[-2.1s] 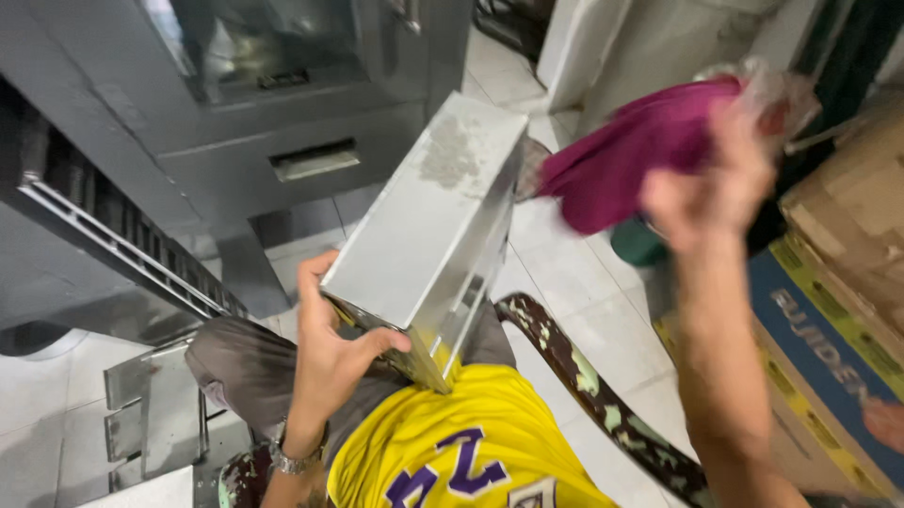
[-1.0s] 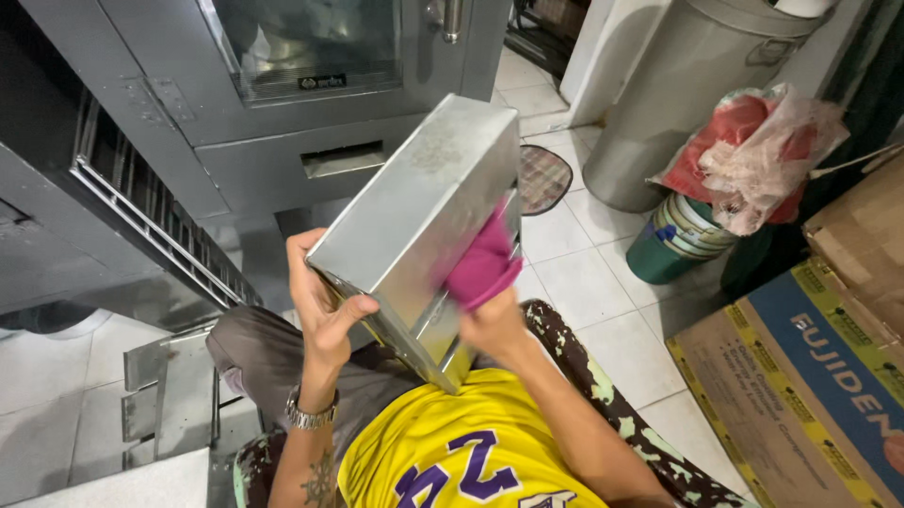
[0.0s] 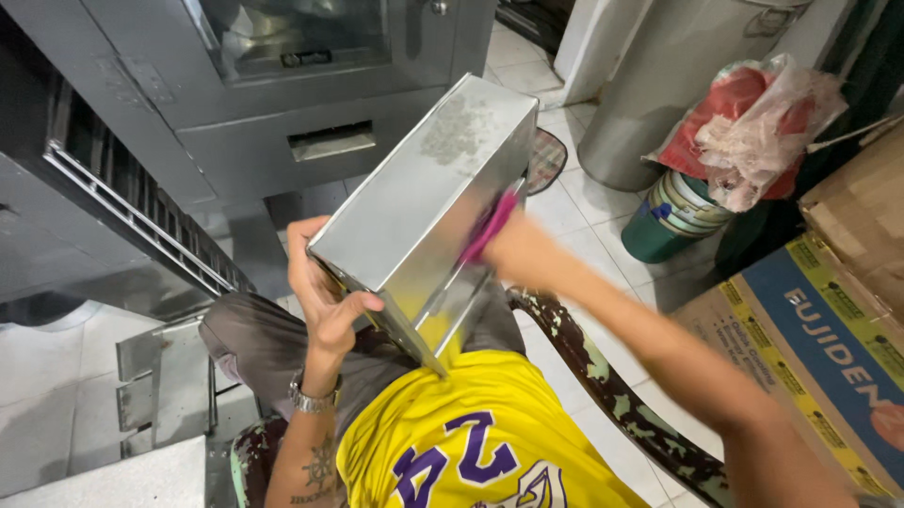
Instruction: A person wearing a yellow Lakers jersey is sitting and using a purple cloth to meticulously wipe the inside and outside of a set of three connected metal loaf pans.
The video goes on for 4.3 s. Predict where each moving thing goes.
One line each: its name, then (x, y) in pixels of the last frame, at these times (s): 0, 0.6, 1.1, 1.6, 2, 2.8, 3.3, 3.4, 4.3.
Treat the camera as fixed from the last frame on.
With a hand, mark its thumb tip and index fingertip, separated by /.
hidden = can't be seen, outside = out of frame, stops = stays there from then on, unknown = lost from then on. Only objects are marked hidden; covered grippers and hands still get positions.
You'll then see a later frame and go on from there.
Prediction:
set of three connected metal loaf pans: (431, 223) (445, 215) (447, 221) (441, 220) (431, 215) (432, 217) (440, 222) (441, 207) (386, 225)
purple cloth: (490, 226) (444, 276) (513, 218) (490, 260) (488, 217) (430, 326) (451, 302) (438, 313) (477, 223)
left hand: (378, 312)/(330, 232) (417, 278)/(357, 207) (420, 272)/(395, 238) (419, 271)/(396, 237) (415, 276)/(392, 242) (429, 285)/(407, 249) (431, 292)/(408, 250) (427, 291)/(402, 246) (333, 234)/(308, 202)
right hand: (493, 265)/(479, 260) (452, 325)/(433, 315) (502, 246)/(496, 247) (527, 209)/(505, 217) (533, 170)/(495, 174) (463, 238)/(416, 239) (480, 231)/(444, 224) (472, 233)/(429, 228) (492, 269)/(490, 266)

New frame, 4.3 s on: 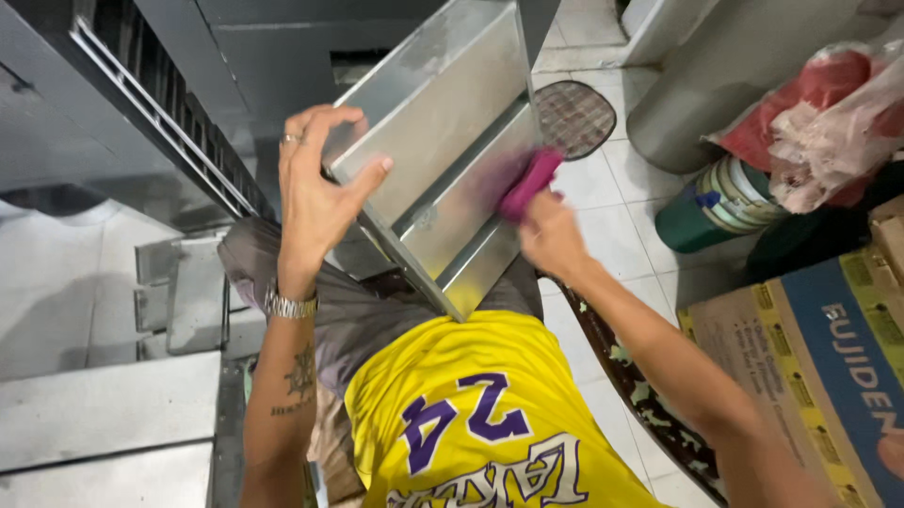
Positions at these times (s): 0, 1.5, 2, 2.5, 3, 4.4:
set of three connected metal loaf pans: (445, 169) (451, 170) (460, 178) (451, 173) (450, 177) (420, 166)
purple cloth: (528, 183) (516, 209) (490, 248) (489, 244) (472, 268) (477, 237)
left hand: (386, 170)/(365, 130) (410, 190)/(377, 152) (429, 203)/(396, 155) (416, 202)/(384, 151) (401, 196)/(368, 149) (353, 174)/(333, 128)
right hand: (534, 235)/(534, 232) (543, 170)/(530, 169) (531, 184)/(493, 185) (525, 191)/(501, 190) (491, 235)/(489, 224) (470, 274)/(471, 261)

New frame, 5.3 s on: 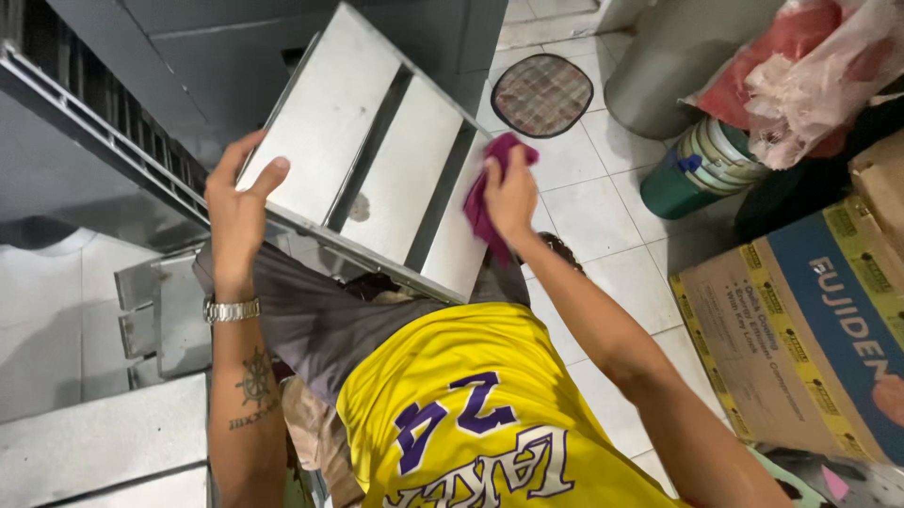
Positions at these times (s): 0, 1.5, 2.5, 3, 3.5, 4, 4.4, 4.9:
set of three connected metal loaf pans: (379, 162) (379, 162) (421, 154) (433, 164) (423, 161) (443, 175) (477, 162) (471, 176)
purple cloth: (492, 190) (450, 127) (446, 206) (550, 132) (483, 142) (465, 85) (402, 108) (565, 114)
left hand: (291, 167)/(270, 140) (321, 181)/(286, 136) (392, 208)/(355, 148) (415, 224)/(372, 159) (388, 199)/(360, 151) (433, 238)/(393, 172) (447, 250)/(403, 191) (457, 283)/(429, 211)
right hand: (491, 171)/(506, 167) (444, 120)/(443, 113) (431, 276)/(423, 264) (558, 143)/(555, 152) (468, 196)/(466, 178) (452, 163)/(439, 159) (397, 186)/(382, 168) (583, 63)/(581, 101)

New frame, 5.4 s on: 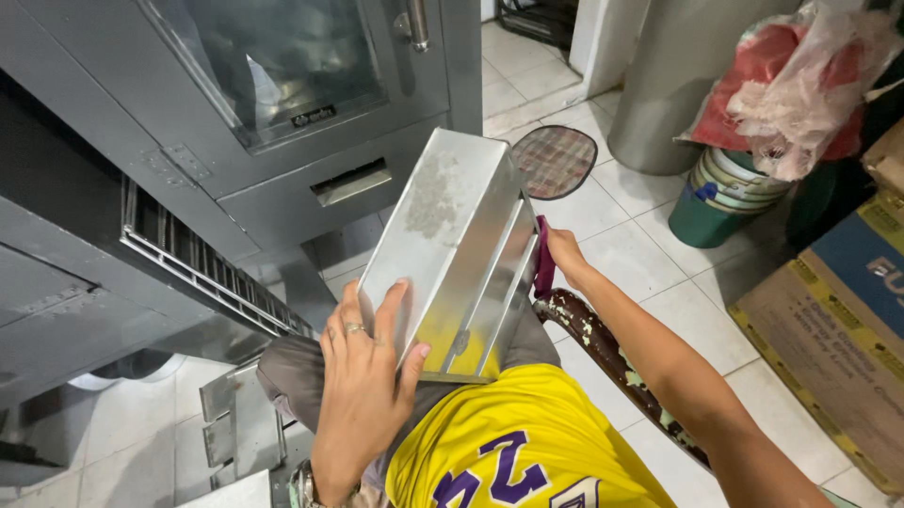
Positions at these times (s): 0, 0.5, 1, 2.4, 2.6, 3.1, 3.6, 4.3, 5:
set of three connected metal loaf pans: (452, 261) (470, 248) (450, 259) (444, 265) (446, 272) (445, 268) (447, 285) (448, 290) (460, 275)
purple cloth: (542, 258) (581, 196) (556, 177) (563, 204) (580, 187) (463, 251) (464, 233) (483, 209) (433, 299)
left hand: (422, 350)/(402, 292) (420, 361)/(381, 294) (433, 333)/(384, 279) (429, 337)/(342, 303) (437, 347)/(351, 305) (421, 353)/(343, 280) (422, 371)/(376, 307) (432, 377)/(390, 320) (440, 368)/(379, 299)
right hand: (542, 224)/(539, 252) (589, 192)/(601, 199) (556, 172)/(556, 192) (573, 191)/(589, 191) (605, 152)/(630, 172) (468, 290)/(444, 266) (465, 260)/(450, 253) (500, 230)/(476, 240) (435, 354)/(412, 354)

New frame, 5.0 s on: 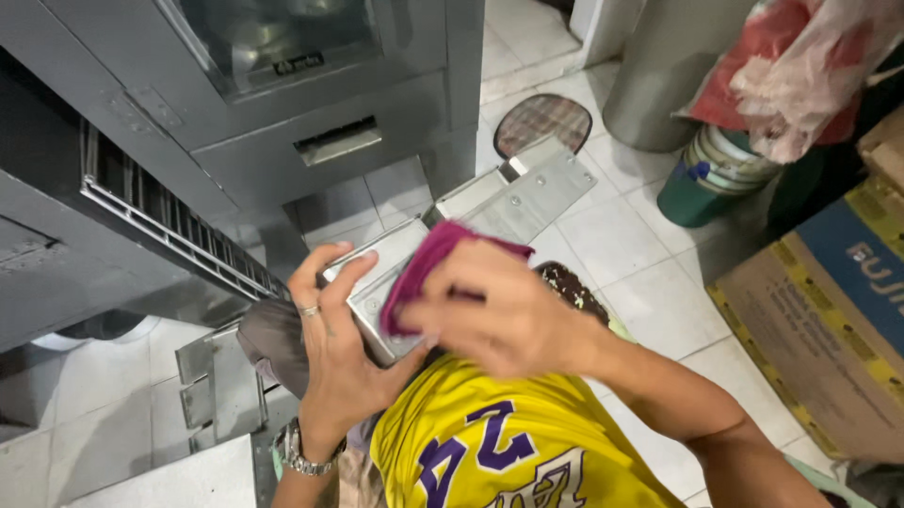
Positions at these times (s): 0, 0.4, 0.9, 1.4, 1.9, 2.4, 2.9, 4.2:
set of three connected metal loaf pans: (459, 243) (461, 243) (448, 240) (455, 243) (438, 240) (429, 239) (428, 245) (416, 240)
purple cloth: (431, 268) (418, 297) (444, 286) (502, 334) (533, 275) (481, 304) (562, 148) (495, 186)
left hand: (435, 341)/(370, 266) (437, 344)/(368, 257) (434, 334)/(367, 296) (449, 343)/(381, 306) (443, 329)/(370, 297) (432, 324)/(353, 293) (436, 332)/(364, 305) (422, 325)/(347, 294)
right hand: (432, 328)/(407, 326) (434, 332)/(398, 316) (452, 294)/(421, 304) (463, 282)/(448, 285) (498, 217)/(491, 215) (475, 259)/(447, 246) (573, 118)/(580, 114) (523, 237)/(473, 204)

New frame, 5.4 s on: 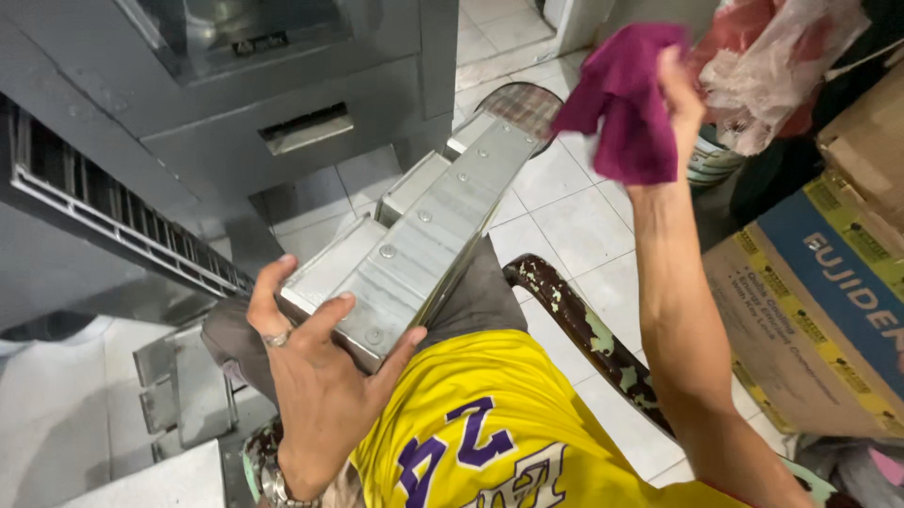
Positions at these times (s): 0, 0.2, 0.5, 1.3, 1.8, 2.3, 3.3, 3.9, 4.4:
set of three connected metal loaf pans: (412, 237) (414, 235) (397, 230) (404, 234) (405, 233) (404, 242) (455, 272) (438, 267) (424, 250)
purple cloth: (624, 102) (622, 85) (499, 140) (510, 132) (653, 93) (517, 157) (546, 165) (525, 162) (535, 166)
left hand: (413, 337)/(343, 307) (418, 334)/(339, 304) (404, 323)/(321, 298) (404, 325)/(322, 302) (404, 325)/(326, 302) (415, 339)/(333, 311) (467, 381)/(408, 351) (452, 376)/(398, 347) (427, 356)/(356, 322)
right hand: (667, 58)/(634, 55) (628, 87)/(659, 74) (531, 198)/(473, 157) (530, 138)/(517, 123) (662, 65)/(668, 82) (499, 161)/(493, 143) (527, 152)/(513, 145) (505, 170)/(492, 149) (537, 170)/(500, 153)

